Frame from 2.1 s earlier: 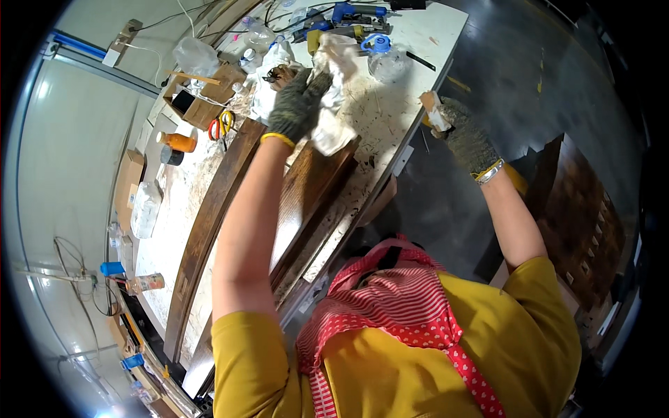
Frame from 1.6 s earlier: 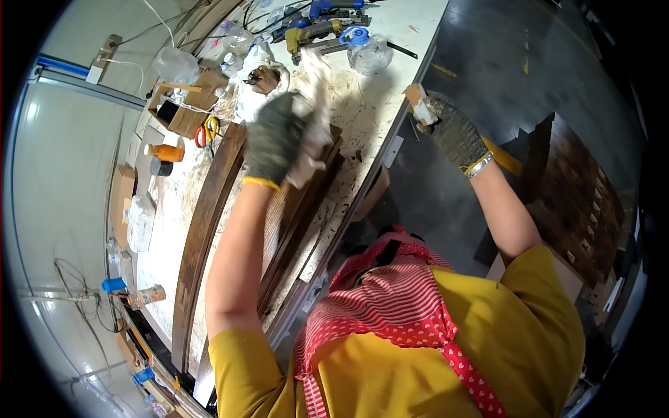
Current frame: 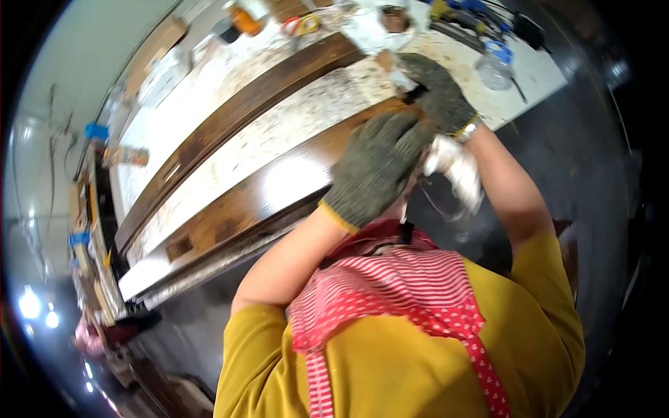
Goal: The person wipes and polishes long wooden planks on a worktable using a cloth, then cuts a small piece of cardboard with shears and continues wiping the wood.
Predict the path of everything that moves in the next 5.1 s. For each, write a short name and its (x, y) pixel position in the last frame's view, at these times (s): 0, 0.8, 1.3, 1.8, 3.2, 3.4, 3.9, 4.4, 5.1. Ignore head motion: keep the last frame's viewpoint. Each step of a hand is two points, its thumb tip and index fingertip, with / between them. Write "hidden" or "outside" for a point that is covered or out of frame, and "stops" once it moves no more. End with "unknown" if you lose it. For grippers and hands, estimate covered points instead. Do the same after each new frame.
stained white cloth: (452, 167) (231, 221) (187, 250) (165, 255) (160, 278) (150, 279) (127, 296) (130, 296) (120, 278)
small brown and white cardboard piece: (395, 71) (371, 76) (352, 87) (306, 111) (315, 113) (335, 103) (351, 99) stops
left hand: (417, 167)/(428, 133) (228, 252)/(217, 233) (189, 275)/(177, 260) (175, 283)/(161, 270) (147, 253)/(148, 248) (136, 257)/(137, 254) (115, 293)/(115, 293) (116, 299)/(116, 297) (116, 277)/(117, 280)
right hand: (405, 91)/(397, 63) (381, 86)/(374, 65) (357, 90)/(356, 77) (319, 112)/(317, 97) (328, 129)/(319, 111) (350, 122)/(340, 102) (362, 116)/(354, 96) (358, 113)/(355, 94) (366, 116)/(357, 96)

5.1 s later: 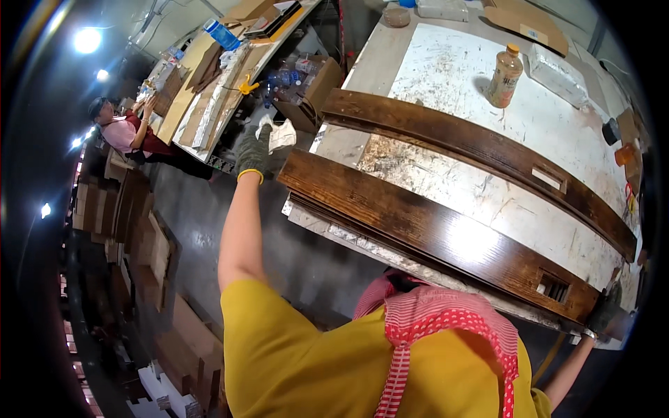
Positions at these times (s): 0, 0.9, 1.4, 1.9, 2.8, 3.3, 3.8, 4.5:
stained white cloth: (277, 134) (281, 152) (437, 127) (502, 185) (528, 291) (513, 312) (529, 286) (573, 326)
small brown and white cardboard piece: (613, 279) (610, 283) (609, 286) (606, 275) hidden (612, 276) (624, 286) hidden
long dark wooden plank with slot: (514, 159) (514, 159) (514, 159) (533, 163) (570, 218) (539, 251) (540, 251) (547, 253)
left hand: (275, 127)/(264, 129) (277, 162)/(278, 145) (422, 113)/(428, 110) (517, 172)/(514, 163) (545, 274)/(549, 256) (539, 281)/(536, 263) (547, 261)/(543, 237) (580, 321)/(602, 282)
right hand: (608, 296)/(616, 284) (607, 297)/(617, 287) (606, 290)/(613, 282) (607, 283)/(605, 274) unknown

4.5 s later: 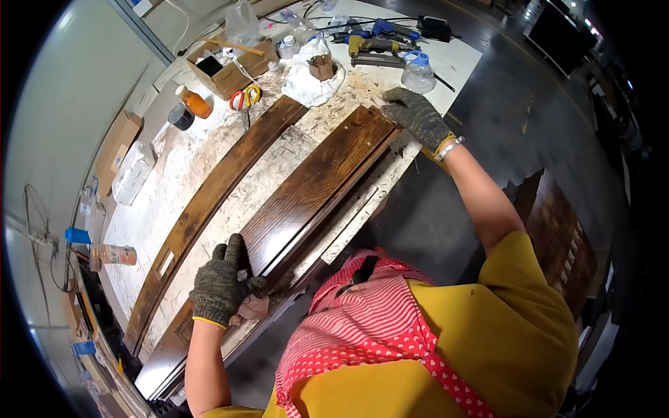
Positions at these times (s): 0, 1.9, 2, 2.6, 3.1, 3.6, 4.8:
stained white cloth: (252, 304) (260, 305) (259, 304) (185, 354) stops
small brown and white cardboard piece: (380, 113) (369, 178) (376, 171) (307, 233) (379, 182) (379, 159) (296, 235)
long dark wooden plank with slot: (270, 232) (248, 247) stops
left hand: (261, 284)/(233, 238) (262, 282)/(236, 242) (261, 282)/(236, 242) (175, 342)/(167, 328) stops
right hand: (382, 110)/(384, 99) (377, 179)/(379, 157) (377, 176)/(381, 155) (316, 244)/(312, 223) (396, 180)/(386, 166) (376, 170)/(378, 152) (319, 235)/(306, 225)

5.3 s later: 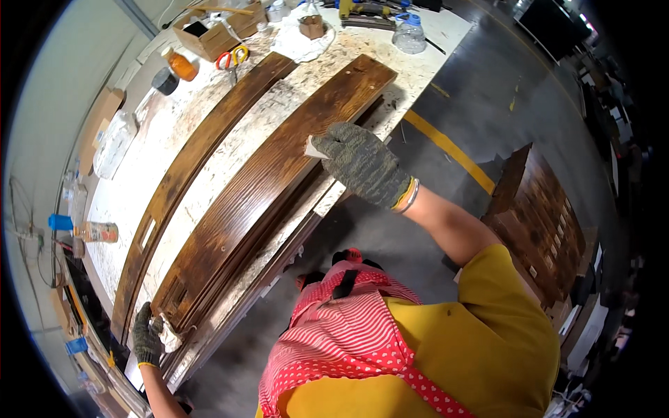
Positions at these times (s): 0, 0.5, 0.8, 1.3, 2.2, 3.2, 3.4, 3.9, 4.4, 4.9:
stained white cloth: (168, 334) (168, 333) (169, 332) (174, 331) (175, 330) (176, 329) (163, 342) (159, 347) (160, 343) (150, 343)
small brown and white cardboard piece: (315, 148) (384, 85) (411, 93) (207, 288) (274, 198) (271, 226) (293, 216) (187, 317) (184, 315) (231, 303)
left hand: (156, 323)/(148, 306) (155, 320)/(147, 304) (157, 320)/(147, 305) (163, 314)/(150, 299) (163, 316)/(149, 301) (163, 315)/(148, 298) (148, 334)/(136, 318) (147, 340)/(137, 327) (148, 338)/(138, 326) (137, 344)/(134, 334)
right hand: (338, 151)/(323, 135) (394, 91)/(392, 74) (424, 92)/(408, 85) (218, 292)/(205, 285) (289, 209)/(281, 193) (280, 232)/(277, 208) (296, 228)/(296, 203) (203, 325)/(189, 312) (195, 327)/(185, 315) (238, 312)/(230, 290)

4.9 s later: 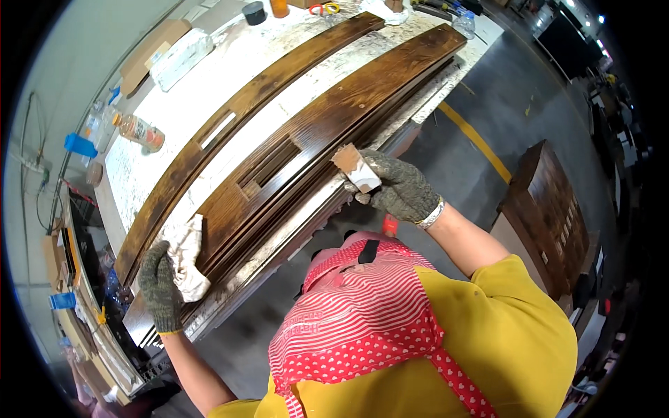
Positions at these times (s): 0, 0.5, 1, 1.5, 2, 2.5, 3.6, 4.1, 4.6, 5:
stained white cloth: (186, 257) (427, 189) (482, 141) (444, 86) (422, 73) (431, 85) (490, 110) (500, 108) (500, 114) (499, 116)
small brown and white cardboard piece: (355, 167) (441, 133) (485, 94) (426, 39) (382, 55) (391, 79) (485, 85) (494, 87) (498, 96) (495, 95)
red and yellow handled shears: (324, 11) (324, 11) (324, 11) (324, 11) (324, 11) (325, 28) (513, 80) (511, 88) (514, 98) (516, 100)
left hand: (167, 256)/(165, 243) (427, 165)/(421, 151) (483, 121)/(479, 113) (436, 61)/(428, 60) (400, 62)/(392, 60) (417, 84)/(408, 88) (490, 94)/(484, 95) (500, 95)/(496, 97) (503, 102)/(500, 105) (500, 103)/(497, 105)
right hand: (372, 170)/(351, 158) (443, 163)/(437, 127) (496, 99)/(487, 88) (452, 42)/(440, 35) (345, 4)/(339, 3) (334, 24)/(327, 22) (520, 95)/(513, 73) (519, 100)/(515, 85) (521, 108)/(517, 94) (522, 109)/(519, 102)

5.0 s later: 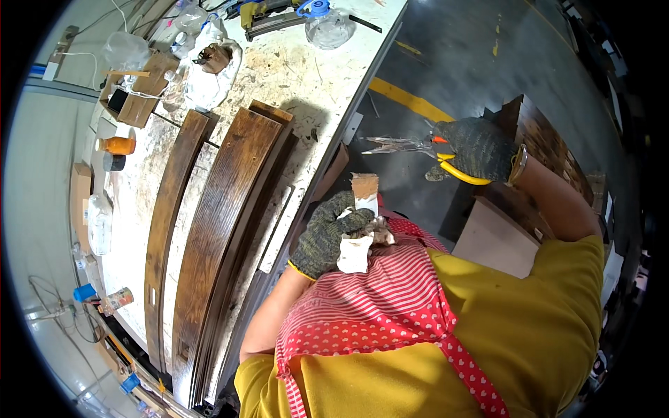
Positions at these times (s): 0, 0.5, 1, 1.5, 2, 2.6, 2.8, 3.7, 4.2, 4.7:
stained white cloth: (361, 247) (361, 243) (361, 248) (361, 248) (364, 234) (365, 232) (364, 233) (364, 224) (365, 226) (276, 273)
small brown and white cardboard piece: (365, 192) (361, 190) (366, 198) (372, 201) (359, 186) (362, 186) (361, 186) (352, 180) (357, 179) (234, 238)
red and yellow handled shears: (429, 149) (414, 171) (414, 168) (424, 175) (414, 179) (415, 178) (415, 178) (403, 176) (436, 171) (389, 91)
left hand: (366, 218)/(371, 208) (359, 213)/(362, 199) (367, 225)/(370, 214) (372, 225)/(377, 213) (369, 233)/(371, 209) (369, 234)/(370, 209) (365, 231)/(370, 209) (369, 228)/(364, 200) (364, 208)/(364, 194) (251, 262)/(256, 250)
right hand: (440, 165)/(439, 143) (437, 186)/(427, 155) (436, 179)/(427, 147) (440, 186)/(442, 166) (424, 196)/(430, 169) (426, 198)/(430, 169) (427, 192)/(432, 174) (409, 194)/(420, 165) (442, 179)/(446, 168) (400, 111)/(402, 87)

